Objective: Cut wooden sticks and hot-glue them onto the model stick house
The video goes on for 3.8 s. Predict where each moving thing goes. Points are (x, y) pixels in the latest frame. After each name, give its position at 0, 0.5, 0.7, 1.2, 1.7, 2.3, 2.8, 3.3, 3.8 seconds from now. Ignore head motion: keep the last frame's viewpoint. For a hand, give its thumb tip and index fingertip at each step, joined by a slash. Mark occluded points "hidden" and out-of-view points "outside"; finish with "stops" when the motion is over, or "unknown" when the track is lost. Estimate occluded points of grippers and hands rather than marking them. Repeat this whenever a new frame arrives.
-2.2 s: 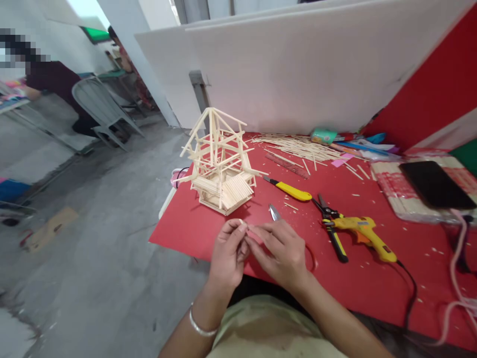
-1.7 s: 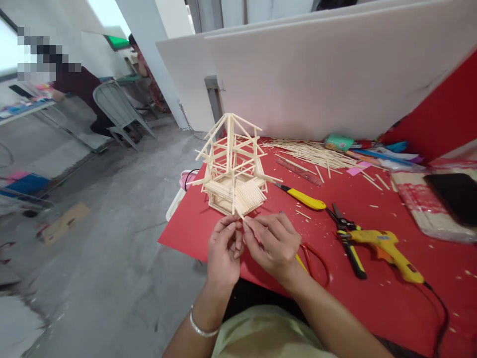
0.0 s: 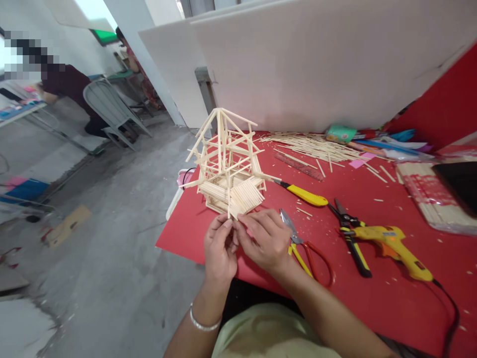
scissors with yellow and red handles: (296, 240) (296, 240) (296, 240) (312, 244) (303, 257) (308, 268) (310, 250) (304, 244) (304, 244)
short wooden stick piece: (236, 218) (254, 239) (273, 240) (282, 240) (289, 249) (298, 257) (289, 242) (259, 238) (236, 220)
left hand: (231, 220)/(228, 219) (256, 241)/(253, 240) (275, 241)/(274, 242) (287, 249)/(280, 242) (296, 250)/(297, 251) (300, 258)/(301, 258) (293, 247)/(286, 245) (258, 238)/(255, 236) (229, 225)/(230, 222)
right hand: (241, 225)/(237, 218) (261, 252)/(257, 249) (290, 262)/(288, 248) (321, 268)/(323, 242) (298, 271)/(304, 245) (300, 276)/(301, 261) (313, 265)/(318, 250) (270, 249)/(263, 239) (246, 233)/(239, 223)

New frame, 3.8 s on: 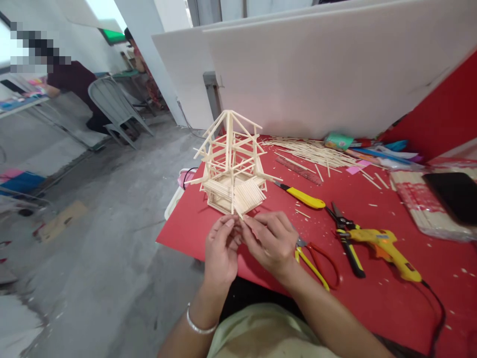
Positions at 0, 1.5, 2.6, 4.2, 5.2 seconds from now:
scissors with yellow and red handles: (301, 245) (301, 245) (312, 258) stops
yellow hot glue gun: (382, 243) (382, 243) (382, 243) hidden (304, 198)
short wooden stick piece: (240, 216) (277, 244) (287, 249) (268, 231) (239, 219)
left hand: (233, 221)/(234, 218) (276, 242)/(273, 242) (290, 246)/(293, 249) (272, 238)/(265, 233) (245, 224)/(241, 227)
right hand: (248, 228)/(243, 218) (282, 260)/(278, 249) (299, 268)/(301, 245) unknown

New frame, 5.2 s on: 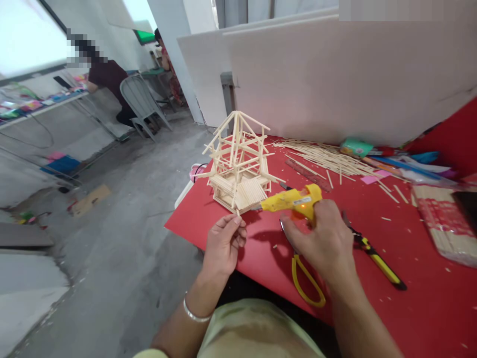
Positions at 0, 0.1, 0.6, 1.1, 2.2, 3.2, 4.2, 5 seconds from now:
yellow hot glue gun: (302, 200) (287, 194) (279, 190) (280, 195) (388, 256) (408, 256) stops
left hand: (242, 218)/(239, 221) (240, 217)/(237, 220) (239, 218)/(237, 221) (239, 217)/(238, 221) (247, 221)/(244, 225) (232, 223)/(240, 218) (222, 216)/(230, 206) (230, 228)/(239, 205)
right hand: (290, 215)/(306, 216) (281, 208)/(294, 203) (276, 203)/(285, 188) (278, 207)/(286, 201) (359, 242)/(364, 235) (247, 222)/(241, 214) (242, 216)/(238, 208) (243, 214)/(242, 205)

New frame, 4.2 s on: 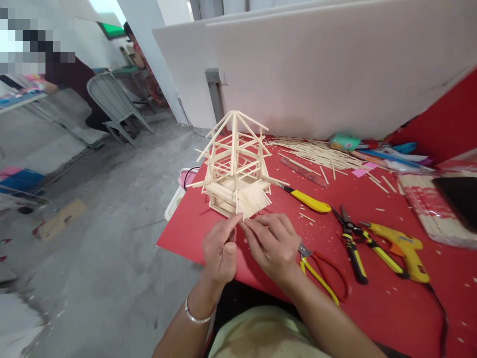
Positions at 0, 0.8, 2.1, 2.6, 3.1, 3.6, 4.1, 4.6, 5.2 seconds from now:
left hand: (229, 234)/(234, 219) (241, 249)/(245, 217) (229, 240)/(238, 213) (232, 213)/(230, 226) (238, 210)/(231, 222) stops

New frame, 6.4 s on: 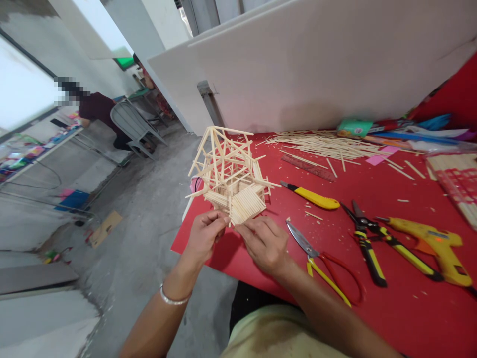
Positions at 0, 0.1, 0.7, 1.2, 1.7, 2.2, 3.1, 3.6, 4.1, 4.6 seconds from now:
short wooden stick piece: (232, 223) (232, 223) (231, 223) (232, 224) (231, 224) (231, 224) (231, 222) (230, 221) (221, 223) (236, 242)
left hand: (230, 218)/(225, 229) (230, 218)/(225, 229) (230, 218)/(225, 229) (228, 216)/(223, 230) (229, 219)/(225, 230) (229, 219)/(226, 230) (231, 216)/(222, 231) (230, 215)/(224, 231) (221, 222)/(222, 235) (236, 244)/(238, 254)
right hand: (243, 232)/(235, 226) (243, 232)/(235, 226) (243, 232)/(235, 225) (243, 232)/(237, 227) (240, 231)/(237, 230) (242, 232)/(235, 228) (239, 233)/(238, 227) (241, 228)/(238, 227) (245, 224)/(243, 226) (246, 252)/(241, 249)

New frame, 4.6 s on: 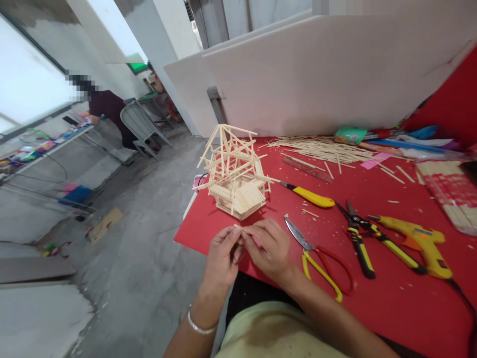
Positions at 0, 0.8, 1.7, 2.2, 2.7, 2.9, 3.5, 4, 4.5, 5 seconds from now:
short wooden stick piece: (238, 227) (238, 231) (238, 239) (236, 244) (249, 244) (253, 245) (263, 242) (262, 238) (277, 238) (270, 238)
left hand: (238, 227)/(239, 238) (240, 232)/(237, 237) (240, 243)/(238, 246) (237, 247)/(238, 248) (250, 248)/(250, 250) (257, 249)/(257, 252) (264, 245)/(267, 255) (263, 241)/(266, 252) (279, 243)/(279, 244) (271, 239)/(273, 246)
right hand: (247, 236)/(242, 231) (248, 232)/(242, 224) (249, 229)/(245, 227) (244, 223)/(246, 233) (256, 243)/(250, 243) (256, 245)/(254, 244) (271, 235)/(269, 248) (269, 237)/(263, 239) (316, 264)/(311, 244) (327, 267)/(324, 244)

